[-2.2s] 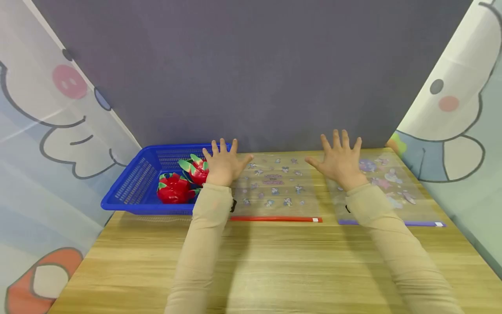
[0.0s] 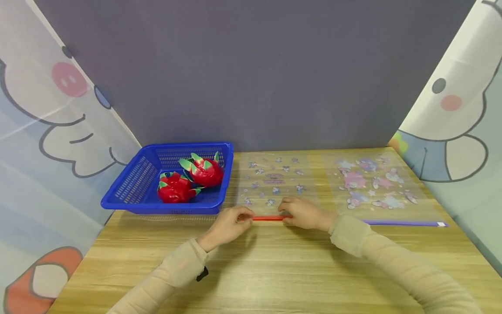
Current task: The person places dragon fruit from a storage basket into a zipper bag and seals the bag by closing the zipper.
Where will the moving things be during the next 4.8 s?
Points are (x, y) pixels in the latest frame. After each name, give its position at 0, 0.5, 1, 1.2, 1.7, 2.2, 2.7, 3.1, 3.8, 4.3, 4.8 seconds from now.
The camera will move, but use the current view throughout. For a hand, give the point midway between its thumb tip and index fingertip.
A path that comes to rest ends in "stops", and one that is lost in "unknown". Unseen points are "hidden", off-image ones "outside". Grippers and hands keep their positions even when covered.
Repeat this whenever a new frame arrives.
clear bag with red zipper: (277, 185) (277, 184) (277, 184) (277, 184) (277, 181) (280, 181) (277, 184) (278, 182) (303, 166) (316, 163) (321, 152)
left hand: (252, 222) (248, 218) (249, 220) (251, 221) (252, 218) (261, 200) (271, 184) (275, 177) (284, 173) (276, 177) (278, 169)
right hand: (281, 221) (281, 223) (281, 222) (282, 220) (284, 206) (285, 191) (279, 187) (282, 183) (327, 151) (364, 142) (372, 121)

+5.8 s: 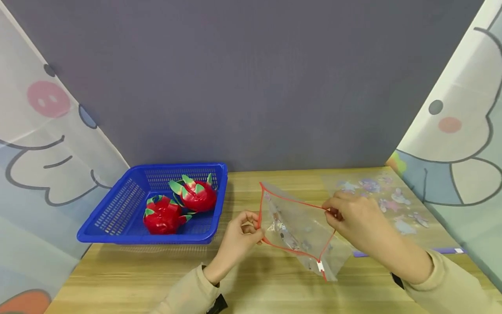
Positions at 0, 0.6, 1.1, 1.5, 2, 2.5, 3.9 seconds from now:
clear bag with red zipper: (300, 231) (296, 216) (293, 221) (292, 219) (290, 221) (288, 231) (277, 187)
left hand: (262, 232) (249, 225) (255, 220) (257, 219) (255, 217) (247, 224) (274, 132)
right hand: (329, 216) (339, 201) (316, 206) (305, 206) (298, 207) (300, 209) (309, 170)

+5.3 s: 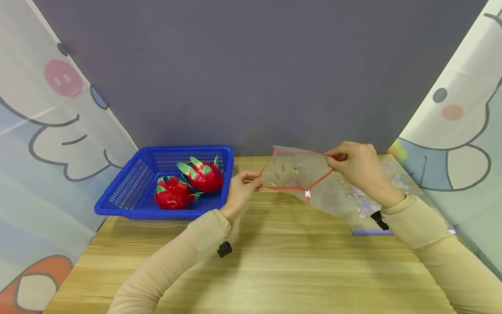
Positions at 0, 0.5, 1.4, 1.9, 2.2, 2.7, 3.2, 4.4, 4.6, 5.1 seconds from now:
left hand: (260, 178) (261, 183) (261, 186) (258, 191) (236, 183) (177, 168) (165, 178) (168, 198) (171, 198) (173, 198)
right hand: (330, 157) (325, 164) (314, 168) (313, 169) (315, 169) (315, 169) (314, 170) (310, 171) stops

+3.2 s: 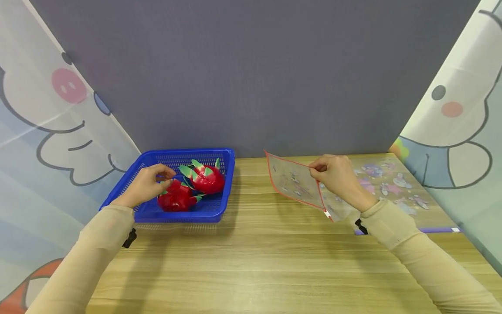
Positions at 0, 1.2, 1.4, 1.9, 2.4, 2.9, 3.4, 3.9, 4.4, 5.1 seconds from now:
red dragon fruit with green leaves: (176, 197) (178, 198) (179, 197) (180, 197) (182, 199) (184, 199) (182, 199) (183, 200) (185, 191) (191, 179)
left hand: (167, 180) (170, 200) (173, 200) (175, 200) (178, 201) (178, 201) (178, 203) (179, 204) (182, 196) (191, 183)

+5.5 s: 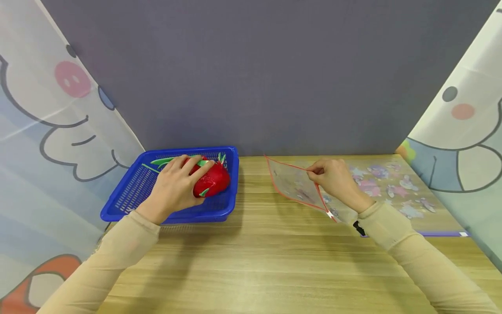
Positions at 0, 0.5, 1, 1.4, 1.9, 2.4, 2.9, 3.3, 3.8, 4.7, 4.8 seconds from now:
clear bag with red zipper: (307, 188) (306, 189) (306, 191) (306, 194) (308, 200) (310, 202) (313, 204) (315, 205) (324, 200) (332, 196) (332, 196)
red dragon fruit with green leaves: (206, 179) (221, 181) (250, 183) (265, 186) (270, 188) (271, 198) (275, 200) (278, 201) (284, 200) (294, 198) (296, 198)
left hand: (205, 182) (220, 184) (249, 187) (267, 191) (275, 192) (278, 202) (277, 204) (280, 204) (288, 202) (300, 198) (299, 196)
right hand: (310, 174) (307, 175) (305, 177) (303, 178) (297, 180) (297, 177) (290, 179) (286, 182) (289, 181) (291, 176) (291, 176)

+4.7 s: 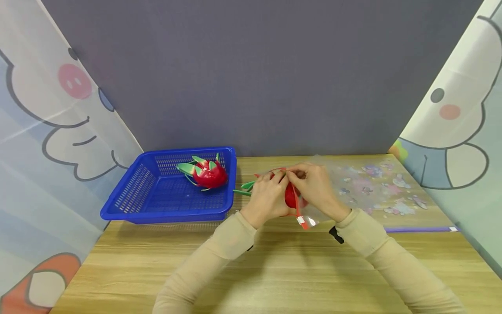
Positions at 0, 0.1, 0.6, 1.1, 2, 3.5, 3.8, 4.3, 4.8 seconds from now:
clear bag with red zipper: (325, 192) (326, 192) (323, 194) (322, 184) (325, 174) (302, 153) (294, 170) (292, 186) (296, 184)
red dragon fruit with green leaves: (290, 194) (291, 194) (300, 195) (302, 195) (308, 189) (288, 148) (288, 165) (290, 189) (291, 190)
left hand: (295, 195) (295, 193) (300, 194) (300, 196) (315, 184) (290, 146) (300, 169) (291, 167) (293, 173)
right hand: (287, 173) (287, 173) (287, 170) (287, 169) (299, 162) (299, 175) (302, 164) (305, 145) (305, 142)

